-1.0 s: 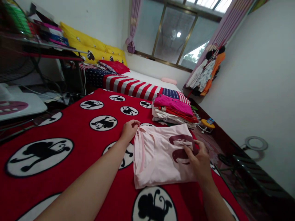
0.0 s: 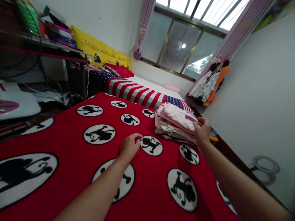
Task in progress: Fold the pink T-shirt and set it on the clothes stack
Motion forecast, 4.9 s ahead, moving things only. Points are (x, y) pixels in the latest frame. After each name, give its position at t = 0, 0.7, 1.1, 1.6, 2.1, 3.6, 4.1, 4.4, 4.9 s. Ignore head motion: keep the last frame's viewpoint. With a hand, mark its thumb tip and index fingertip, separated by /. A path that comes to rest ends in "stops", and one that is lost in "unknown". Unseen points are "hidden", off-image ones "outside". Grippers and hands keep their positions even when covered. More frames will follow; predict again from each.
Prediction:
left hand: (138, 141)/(142, 138) (138, 141)/(142, 140) (138, 141)/(142, 140) (139, 143)/(142, 142) (142, 146)/(144, 146) (140, 146)/(145, 146) stops
right hand: (190, 125)/(193, 122) (145, 177)/(142, 174) (145, 179)/(140, 178) (145, 181)/(140, 180) (146, 186)/(143, 185) (144, 183)/(140, 188) (145, 185)/(141, 188) stops

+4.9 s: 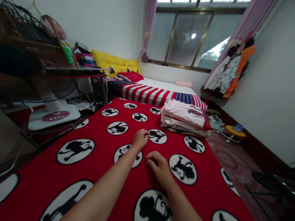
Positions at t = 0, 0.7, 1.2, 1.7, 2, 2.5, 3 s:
left hand: (146, 135)/(150, 135) (146, 135)/(150, 135) (146, 135)/(150, 135) (146, 135)/(150, 135) (146, 135)/(150, 135) (146, 135)/(150, 135) (152, 140)/(153, 138)

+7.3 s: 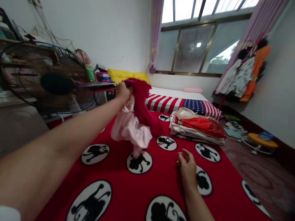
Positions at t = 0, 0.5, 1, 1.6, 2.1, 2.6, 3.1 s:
pale pink T-shirt: (130, 129) (117, 134) (103, 140) (94, 139) stops
magenta garment: (142, 101) (135, 109) (129, 116) (117, 130) stops
red, beige and leopard-print clothes: (199, 123) (199, 123) (199, 123) (199, 123) (192, 120) (194, 124) hidden
right hand: (180, 153)/(182, 150) (176, 154)/(178, 151) (175, 154)/(176, 152) (175, 155)/(174, 153) (188, 120)/(184, 115) (201, 127)/(202, 126) unknown

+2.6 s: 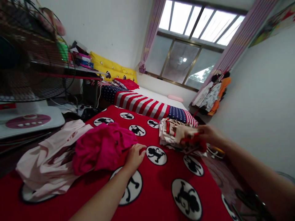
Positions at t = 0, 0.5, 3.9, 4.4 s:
red, beige and leopard-print clothes: (189, 138) hidden hidden (104, 135)
left hand: (144, 150)/(147, 148) (140, 143)/(140, 140) unknown

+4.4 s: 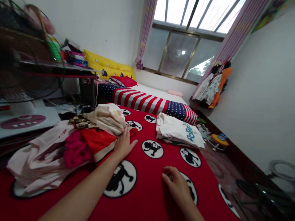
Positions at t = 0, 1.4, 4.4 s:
white T-shirt with blue lettering: (181, 131) (142, 183) (119, 212)
gray and white garment: hidden (178, 141) (177, 153)
left hand: (134, 141)/(129, 130) (128, 134)/(131, 132) (143, 177)/(147, 152)
right hand: (165, 173)/(164, 170) (182, 197)/(176, 191) (194, 158)/(190, 153)

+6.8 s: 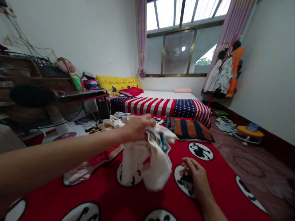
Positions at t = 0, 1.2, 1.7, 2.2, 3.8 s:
white T-shirt with blue lettering: (152, 150) (126, 126) stops
plain white garment: (141, 153) (122, 126) stops
orange and navy striped garment: (189, 129) (189, 129) (181, 126) (174, 128) (153, 163)
left hand: (150, 138)/(150, 130) (160, 156)/(159, 147) (160, 155)/(159, 147) (158, 154)/(158, 146) (146, 138)/(146, 133)
right hand: (185, 159)/(182, 161) (173, 162)/(175, 165) (173, 129)/(169, 126) (211, 171)/(213, 176) (154, 144)/(153, 147)

